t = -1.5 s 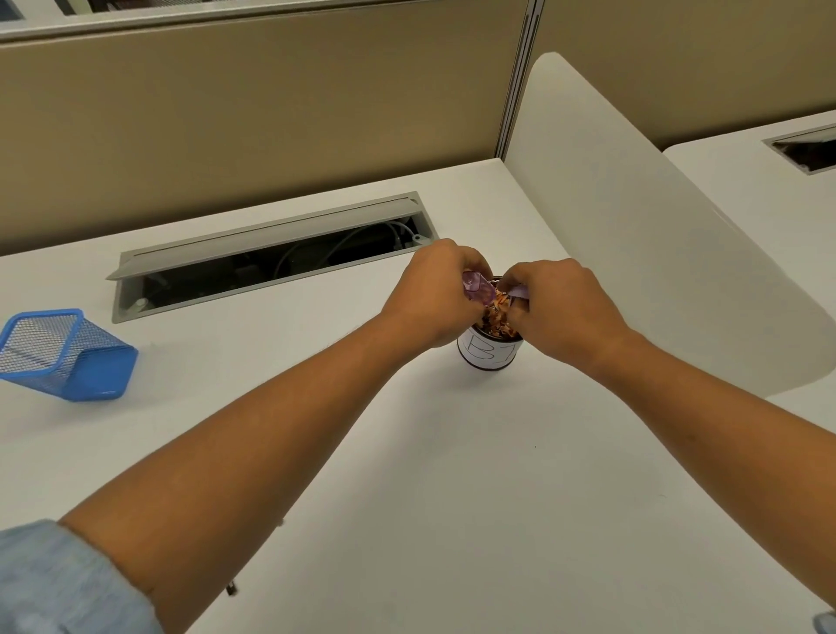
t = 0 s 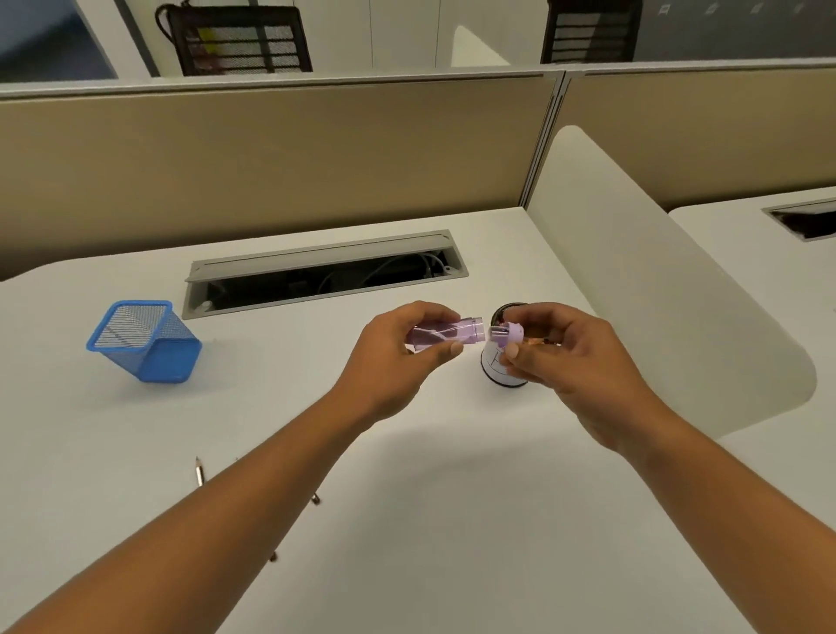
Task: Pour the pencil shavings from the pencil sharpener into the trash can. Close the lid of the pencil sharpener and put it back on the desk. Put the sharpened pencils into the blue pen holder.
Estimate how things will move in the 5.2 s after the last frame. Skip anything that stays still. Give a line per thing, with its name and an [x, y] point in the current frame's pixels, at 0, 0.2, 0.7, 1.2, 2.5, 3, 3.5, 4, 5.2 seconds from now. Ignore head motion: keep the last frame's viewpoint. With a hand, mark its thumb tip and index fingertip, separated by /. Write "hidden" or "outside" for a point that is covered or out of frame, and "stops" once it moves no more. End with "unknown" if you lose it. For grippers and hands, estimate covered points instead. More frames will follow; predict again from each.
translucent purple sharpener body: [447, 333] [396, 391] [189, 614] outside [226, 629] [245, 615] stops
lilac sharpener lid: [511, 335] [462, 387] [248, 592] outside [260, 612] [278, 601] [284, 597] stops
long striped pencil: [200, 476] [200, 476] [200, 476] [200, 476] [200, 476] [200, 476] [200, 476] [200, 476] [214, 528]
medium striped pencil: [273, 557] [273, 557] [273, 557] [273, 557] [273, 557] [273, 557] [273, 557] [273, 557] [240, 506]
left hand: [458, 342]/[458, 317] [408, 405]/[412, 374] [218, 622]/[212, 583] outside outside/[223, 598] [233, 624]/[232, 592] outside/[213, 583] [203, 505]/[178, 510] [209, 457]/[192, 465]
right hand: [505, 346]/[504, 320] [457, 409]/[453, 370] [247, 619]/[232, 573] outside outside/[247, 606] [282, 618]/[266, 600] outside/[278, 571] [245, 501]/[248, 504] [246, 461]/[250, 440]

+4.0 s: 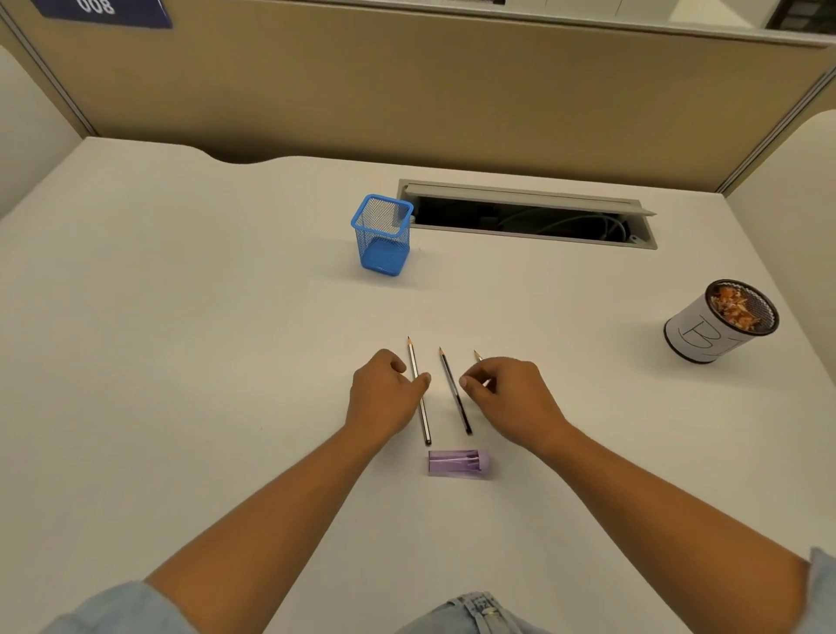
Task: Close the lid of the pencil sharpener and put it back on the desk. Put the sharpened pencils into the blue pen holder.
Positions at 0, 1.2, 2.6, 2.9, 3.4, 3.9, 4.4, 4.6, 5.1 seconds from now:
long striped pencil: [419, 391] [412, 398] [371, 225] [379, 238] stops
medium striped pencil: [456, 391] [467, 384] [395, 219] [395, 235] [388, 247] stops
short striped pencil: [477, 357] [477, 357] [477, 357] [477, 357] [477, 357] [477, 357] [484, 333] [453, 281] [384, 216]
left hand: [424, 372]/[402, 371] [419, 341]/[406, 343] [360, 204]/[359, 197] [369, 218]/[366, 211] [375, 242]/[363, 212] [390, 345]/[386, 334] [405, 361]/[398, 340] stops
right hand: [465, 378]/[462, 383] [456, 351]/[455, 337] [410, 198]/[404, 200] [397, 214]/[398, 212] [416, 244]/[410, 217] [472, 334]/[476, 333] [479, 341]/[473, 333] [452, 268]/[454, 259] [393, 201]/[391, 201]

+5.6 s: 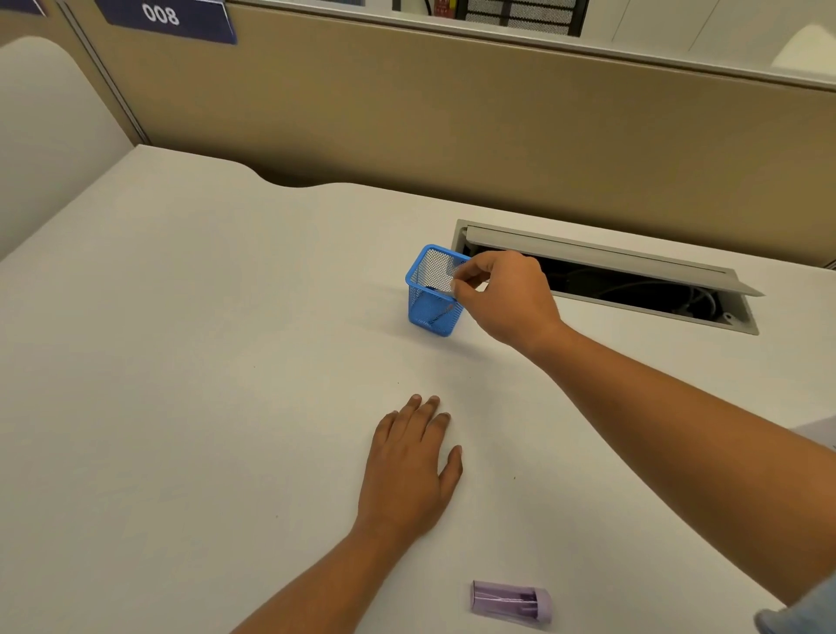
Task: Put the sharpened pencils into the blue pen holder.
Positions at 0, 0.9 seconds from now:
left hand: [453, 447]/[444, 420] [488, 622]/[483, 577]
right hand: [455, 279]/[456, 276] outside/[527, 594]

